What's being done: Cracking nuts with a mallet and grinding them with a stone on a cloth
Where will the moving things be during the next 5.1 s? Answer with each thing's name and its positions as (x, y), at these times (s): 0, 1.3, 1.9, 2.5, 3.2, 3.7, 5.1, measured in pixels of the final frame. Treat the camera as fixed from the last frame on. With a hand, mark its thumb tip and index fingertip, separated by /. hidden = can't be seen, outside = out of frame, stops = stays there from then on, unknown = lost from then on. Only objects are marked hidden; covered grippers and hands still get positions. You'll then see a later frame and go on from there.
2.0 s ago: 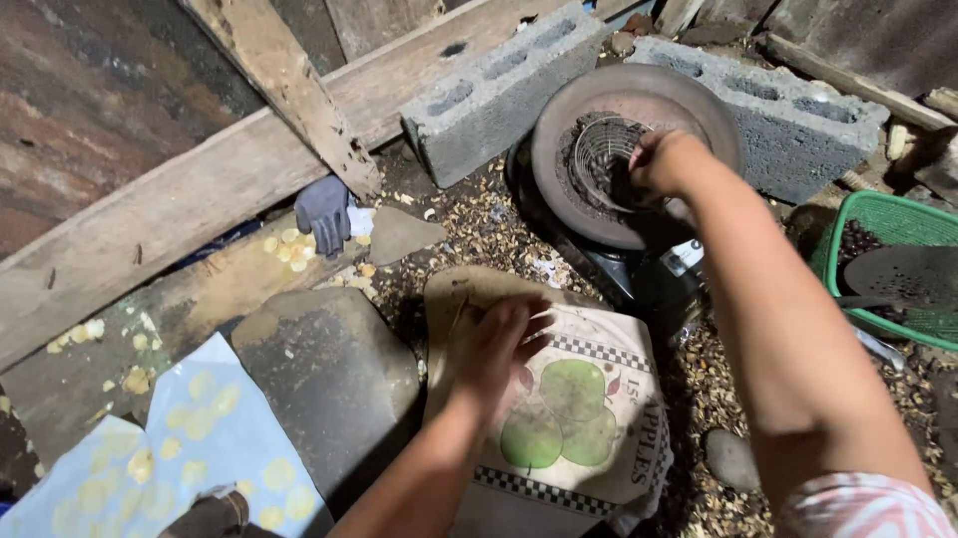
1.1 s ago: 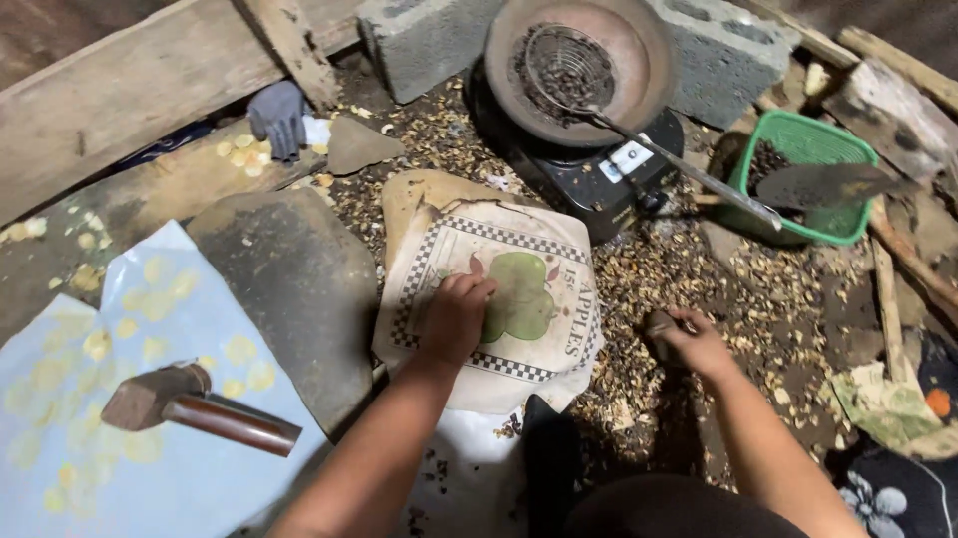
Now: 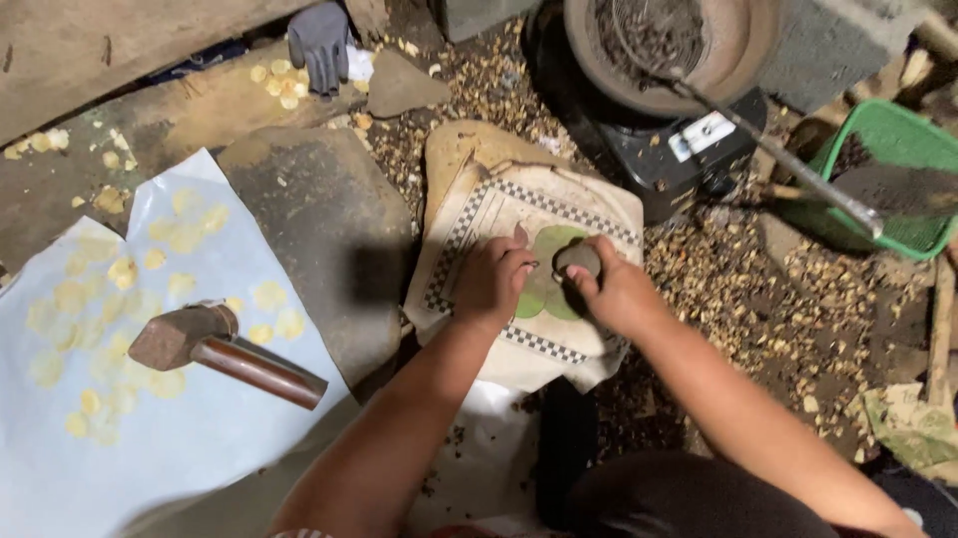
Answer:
rounded grey stone: (576, 262) (551, 251) (548, 253) (518, 249) (518, 236) (509, 191) (516, 200)
handful of roasted nuts: (533, 265) hidden (516, 259) (494, 259) (526, 268) (549, 275) (549, 275)
left hand: (532, 272)/(531, 263) (514, 269)/(511, 255) (517, 269)/(512, 254) (492, 265)/(488, 254) (504, 279)/(474, 235) (508, 285)/(478, 241) (507, 275)/(508, 269)
right hand: (570, 277)/(579, 247) (552, 280)/(553, 246) (547, 275)/(554, 244) (519, 270)/(528, 236) (518, 252)/(523, 223) (531, 226)/(502, 201) (594, 274)/(592, 266)

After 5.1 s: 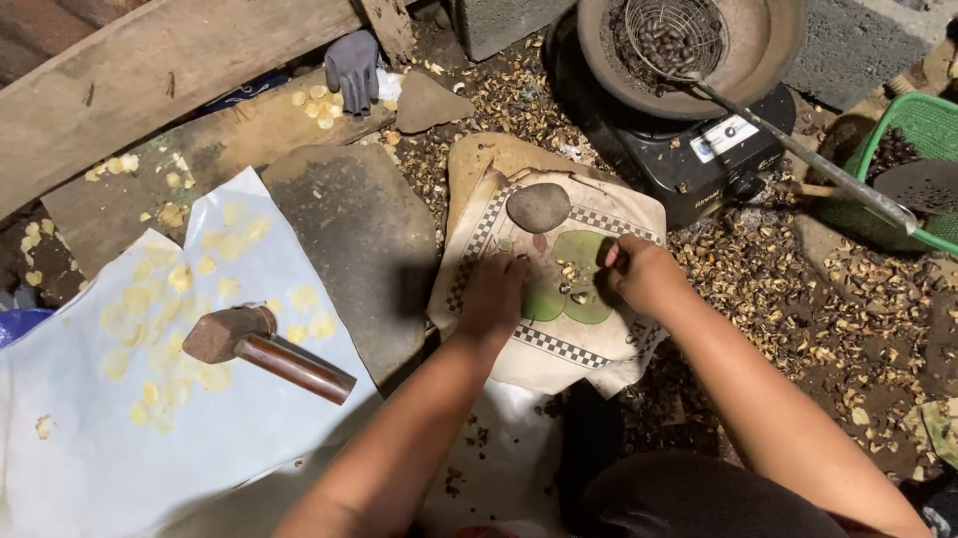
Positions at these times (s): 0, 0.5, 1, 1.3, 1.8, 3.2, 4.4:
metal mallet with brown handle: (257, 348) (257, 348) (257, 348) (257, 348) (257, 348) (257, 348) (308, 187)
handful of roasted nuts: (570, 279) (569, 277) (569, 272) (568, 303) (527, 301) (389, 275) hidden
left hand: (528, 277)/(529, 271) (535, 285)/(533, 297) (541, 284)/(551, 282) (574, 315)/(571, 306) (524, 271)/(541, 278) (396, 245)/(424, 238) (273, 260)/(275, 258)
right hand: (614, 276)/(613, 268) (580, 306)/(578, 300) (577, 307)/(577, 293) (568, 307)/(575, 321) (590, 300)/(600, 288) (539, 269)/(523, 219) (239, 241)/(254, 245)

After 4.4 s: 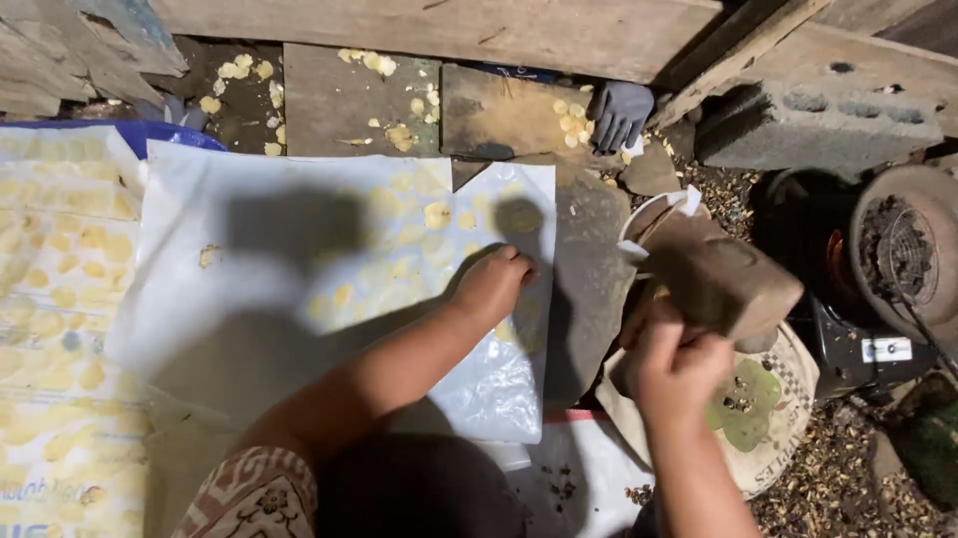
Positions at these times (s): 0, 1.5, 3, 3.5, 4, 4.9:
metal mallet with brown handle: (716, 291) (585, 248) (554, 240) (604, 247) (553, 277) (519, 293)
left hand: (527, 278)/(527, 276) (509, 246)/(515, 228) (417, 267)/(418, 254) (498, 290)/(504, 271) (402, 283)/(403, 269) (433, 280)/(425, 241)
right hand: (655, 303)/(648, 309) (567, 276)/(585, 271) (535, 260)/(565, 256) (571, 278)/(602, 297) (540, 304)/(569, 309) (505, 309)/(537, 304)

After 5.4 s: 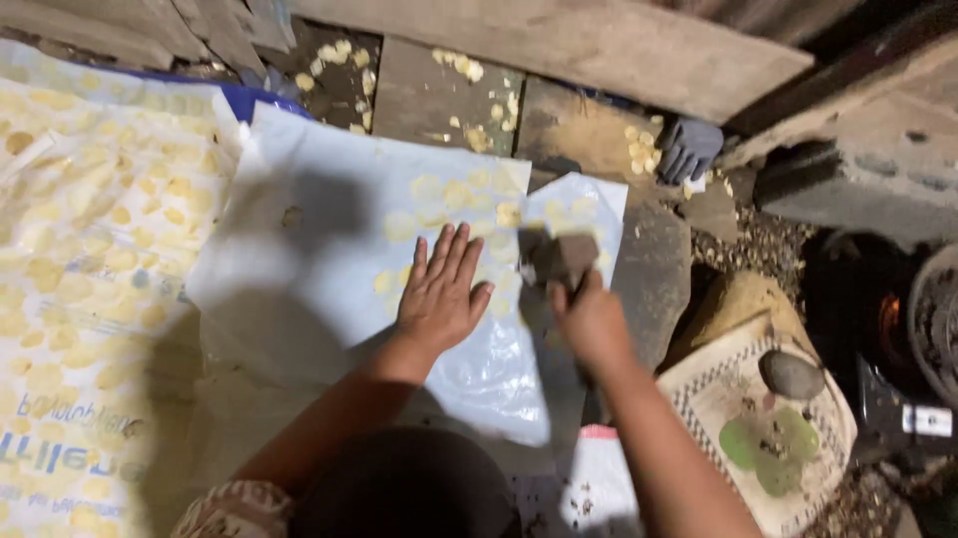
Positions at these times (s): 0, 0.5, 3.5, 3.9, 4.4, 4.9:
rounded grey stone: (790, 375) (790, 375) (790, 375) (783, 376) (775, 376) (792, 455)
metal mallet with brown handle: (566, 266) (576, 302) hidden (592, 351) stops
pale blue plastic sheet with yellow chips: (412, 272) (415, 273) (567, 290) stops
handful of roasted nuts: hidden hidden outside (919, 407) hidden hidden
left hand: (491, 285)/(478, 237) (497, 289)/(488, 239) (756, 442)/(777, 416) (880, 372)/(894, 397) (783, 457)/(787, 444) (763, 447)/(767, 437)
right hand: (553, 286)/(583, 283) (560, 323)/(594, 323) outside outside/(937, 388) (790, 411)/(806, 366) (812, 477)/(829, 456)

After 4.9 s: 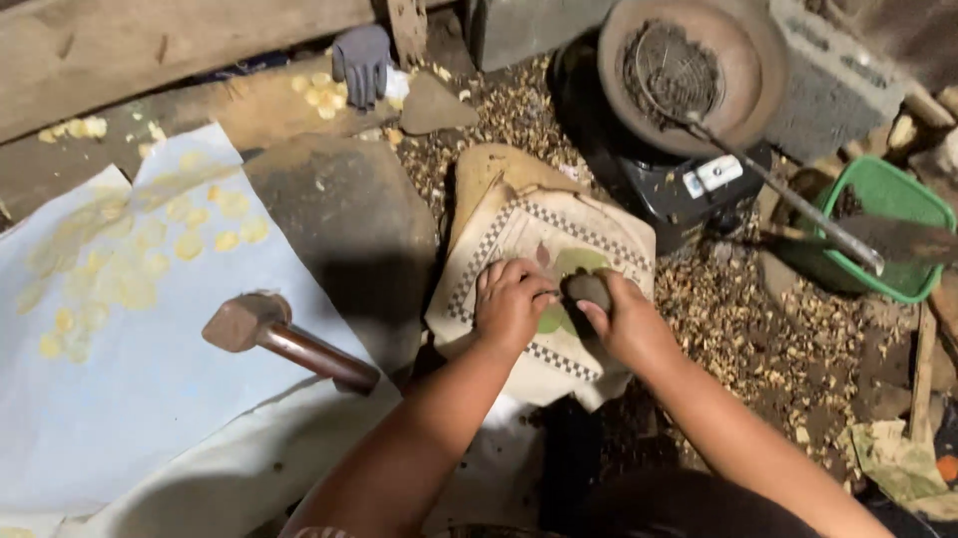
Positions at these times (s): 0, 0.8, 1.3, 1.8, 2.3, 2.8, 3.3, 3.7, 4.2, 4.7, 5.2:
rounded grey stone: (585, 290) (561, 299) (565, 277) (561, 296) (566, 269) (555, 284) (556, 270) (550, 286) (552, 271) (529, 286) (532, 286)
handful of roasted nuts: hidden (541, 292) (542, 297) (542, 301) (526, 284) (530, 294) (518, 280) (525, 293) (510, 283) stops
left hand: (548, 304)/(545, 292) (538, 297)/(536, 285) (523, 294)/(528, 279) (535, 293)/(531, 281) (520, 293)/(527, 278) (527, 299)/(525, 283) (516, 292)/(519, 276) (523, 294)/(519, 280) (508, 293)/(512, 274) (512, 297)/(511, 270) (508, 294)/(505, 286)
right hand: (584, 307)/(597, 275) (560, 320)/(567, 285) (560, 294)/(565, 263) (562, 311)/(566, 276) (563, 283)/(569, 255) (554, 307)/(558, 270) (556, 288)/(560, 256) (550, 309)/(552, 273) (553, 288)/(556, 257) (539, 303)/(538, 270) (540, 312)/(537, 281)

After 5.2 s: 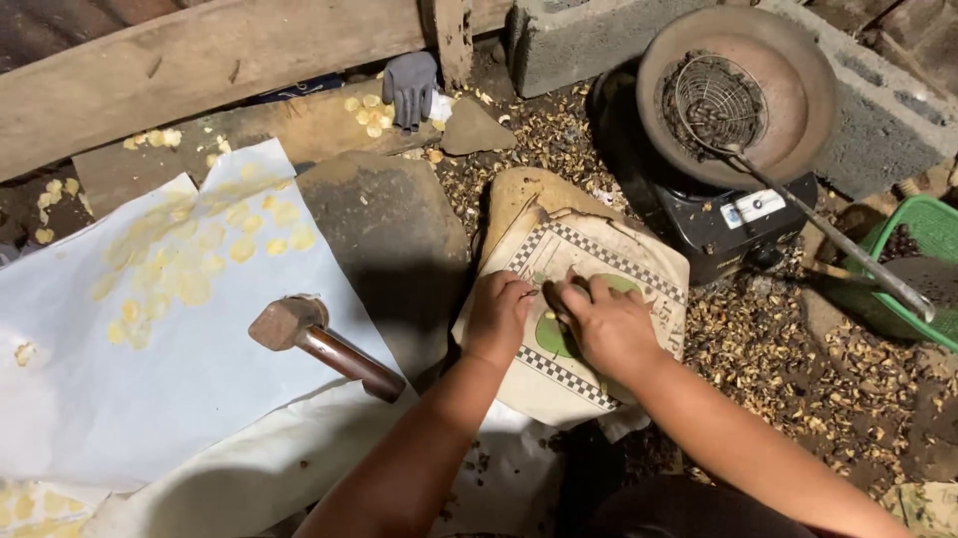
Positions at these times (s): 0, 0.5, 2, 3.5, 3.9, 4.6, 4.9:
rounded grey stone: (558, 294) (563, 284) (551, 288) (613, 284) stops
handful of roasted nuts: (536, 294) hidden (532, 304) (571, 310) (579, 321) (545, 325) (552, 330)
left hand: (534, 301)/(531, 293) (528, 297)/(537, 279) (527, 300)/(532, 268) (571, 330)/(564, 324) (556, 338)/(570, 330) (534, 316)/(544, 320) (530, 305)/(534, 316)
right hand: (564, 319)/(562, 289) (567, 307)/(568, 273) (556, 314)/(554, 282) (590, 347)/(596, 343) (604, 342)/(601, 335) (593, 324)/(587, 323) (602, 320)/(599, 317)

